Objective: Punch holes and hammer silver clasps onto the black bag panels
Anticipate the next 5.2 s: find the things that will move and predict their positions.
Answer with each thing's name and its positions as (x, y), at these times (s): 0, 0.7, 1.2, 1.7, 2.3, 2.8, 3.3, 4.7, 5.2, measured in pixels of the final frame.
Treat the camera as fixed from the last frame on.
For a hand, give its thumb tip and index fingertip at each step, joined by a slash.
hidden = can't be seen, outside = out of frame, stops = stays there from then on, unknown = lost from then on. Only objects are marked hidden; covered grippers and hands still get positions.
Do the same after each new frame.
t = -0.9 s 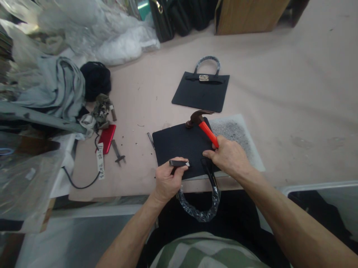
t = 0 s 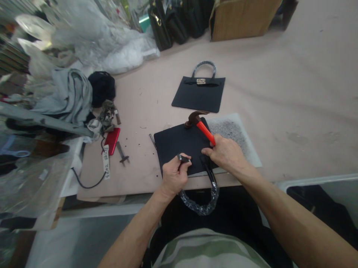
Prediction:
red-handled claw hammer: (211, 140) (214, 139) (214, 139) (213, 138) (213, 139) (213, 139) (214, 140) (306, 135) (279, 174)
flat dark metal punch: (183, 159) (183, 159) (169, 155) (176, 153) (180, 152) (182, 157) (187, 157) stops
left hand: (188, 161)/(191, 159) (188, 161)/(191, 160) (175, 154)/(174, 154) (184, 157)/(185, 155) (186, 157)/(189, 157) (187, 160)/(190, 159) (190, 160)/(193, 158) stops
right hand: (204, 149)/(212, 144) (207, 144)/(213, 144) (207, 144)/(213, 144) (207, 144)/(214, 144) (207, 145)/(214, 144) (207, 145)/(213, 144) (208, 144)/(213, 146) (258, 177)/(269, 183) (256, 177)/(265, 188)

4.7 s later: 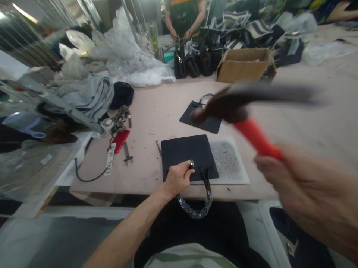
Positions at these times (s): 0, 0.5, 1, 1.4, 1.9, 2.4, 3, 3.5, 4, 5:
red-handled claw hammer: (268, 149) (255, 171) (256, 171) (256, 171) (256, 171) (256, 171) (256, 171) (256, 171) (256, 171) (261, 174)
flat dark metal punch: (191, 165) (191, 163) (192, 164) (190, 163) (159, 143) (152, 150) (145, 157) stops
thin round metal hole punch: (158, 147) (158, 147) (158, 147) (158, 147) (158, 147) (158, 147) (155, 149) (183, 158) (183, 160) (189, 166)
left hand: (192, 169)/(194, 168) (192, 170)/(194, 168) (194, 170)/(195, 165) (192, 167)/(193, 167) (166, 147)/(165, 147) (155, 149)/(154, 150) (159, 148)/(157, 150) (187, 158)/(185, 160) (186, 160)/(187, 162) (188, 167)/(192, 168)

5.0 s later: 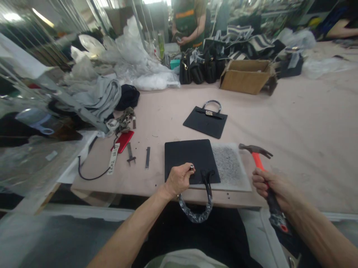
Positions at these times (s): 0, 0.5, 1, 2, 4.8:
red-handled claw hammer: (264, 179) (247, 173) (253, 175) (260, 177) (260, 177)
plain black bag panel with handle: (191, 161) (191, 161) (191, 161) (189, 160) (96, 256)
thin round metal hole punch: (192, 168) (193, 166) (192, 169) (186, 168) (160, 151)
left hand: (191, 169)/(195, 171) (191, 170)/(196, 171) (191, 170)/(196, 171) (187, 166)/(189, 167) (162, 181)/(165, 179)
right hand: (254, 165)/(259, 173) (231, 182)/(239, 192) unknown

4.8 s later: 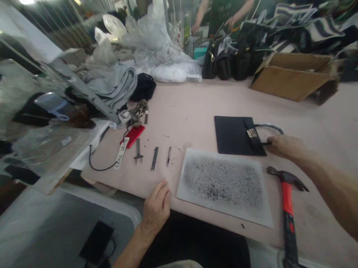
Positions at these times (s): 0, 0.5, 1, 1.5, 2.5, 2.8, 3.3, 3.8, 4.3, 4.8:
black bag panel with silver clasp: hidden (242, 148) (212, 174) (214, 176) (215, 174) (214, 174) (216, 176) (225, 185) (230, 195) (224, 196)
two-pronged metal punch: (138, 151) (138, 151) (138, 151) (138, 151) (141, 150) (160, 163) (179, 174) (178, 185) (185, 196) (187, 186)
left hand: (167, 192)/(170, 190) (167, 199)/(171, 196) (187, 183)/(186, 170) (191, 189)/(187, 171) (145, 155)/(141, 154) (165, 167)/(165, 165) (187, 181)/(188, 177) (188, 191)/(189, 188) (195, 206)/(197, 201) (199, 196)/(200, 190)

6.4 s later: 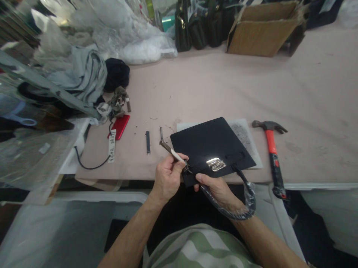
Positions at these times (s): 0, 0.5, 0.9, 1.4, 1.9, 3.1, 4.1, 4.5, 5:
black bag panel with silver clasp: (211, 150) (209, 150) (209, 146) (210, 145) (211, 150) (211, 150) (211, 136) (209, 138) (208, 140)
two-pronged metal punch: (175, 155) (174, 152) (173, 153) (175, 154) (173, 151) (175, 154) (182, 137) (186, 151) (189, 152)
left hand: (184, 160)/(187, 157) (182, 157)/(186, 155) (183, 159)/(187, 156) (184, 159)/(187, 157) (183, 156)/(186, 155) (183, 159)/(187, 157) (188, 144)/(192, 142) (189, 155)/(193, 151) (192, 156)/(195, 153)
right hand: (196, 174)/(198, 183) (200, 173)/(198, 180) (201, 172)/(199, 179) (203, 172)/(200, 178) (204, 171)/(200, 181) (196, 178)/(196, 181) (195, 160)/(192, 166) (197, 175)/(194, 171) (260, 165)/(259, 164)

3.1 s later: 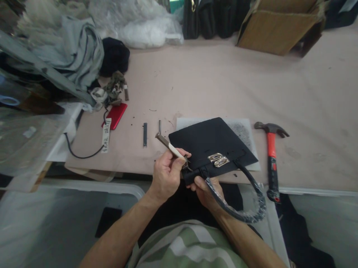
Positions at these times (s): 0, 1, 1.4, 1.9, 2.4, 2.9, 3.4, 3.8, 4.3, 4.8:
red-handled claw hammer: (272, 157) (272, 157) (272, 157) (272, 157) (288, 160) (310, 158) (244, 168) (285, 152) (279, 158) (279, 158)
black bag panel with silver clasp: (211, 148) (213, 134) (210, 136) stops
two-pronged metal punch: (173, 150) (182, 132) (185, 148) (188, 149) (192, 148) (192, 147) (192, 149) (189, 150) (194, 159) (202, 134)
left hand: (183, 156)/(186, 154) (188, 141)/(192, 139) (188, 151)/(193, 148) (191, 153)/(194, 150) (191, 153)/(196, 151) (191, 153)/(196, 151) (190, 153)/(195, 151) (190, 153)/(194, 149) (192, 158)/(199, 155) (214, 140)/(214, 136)
right hand: (194, 176)/(193, 179) (194, 158)/(191, 164) (196, 173)/(191, 169) (260, 168)/(258, 166) (285, 144)/(283, 154) (284, 172)/(277, 182) (253, 173)/(261, 183) (281, 149)/(279, 160) (234, 149)/(235, 144) (231, 153)/(231, 151)

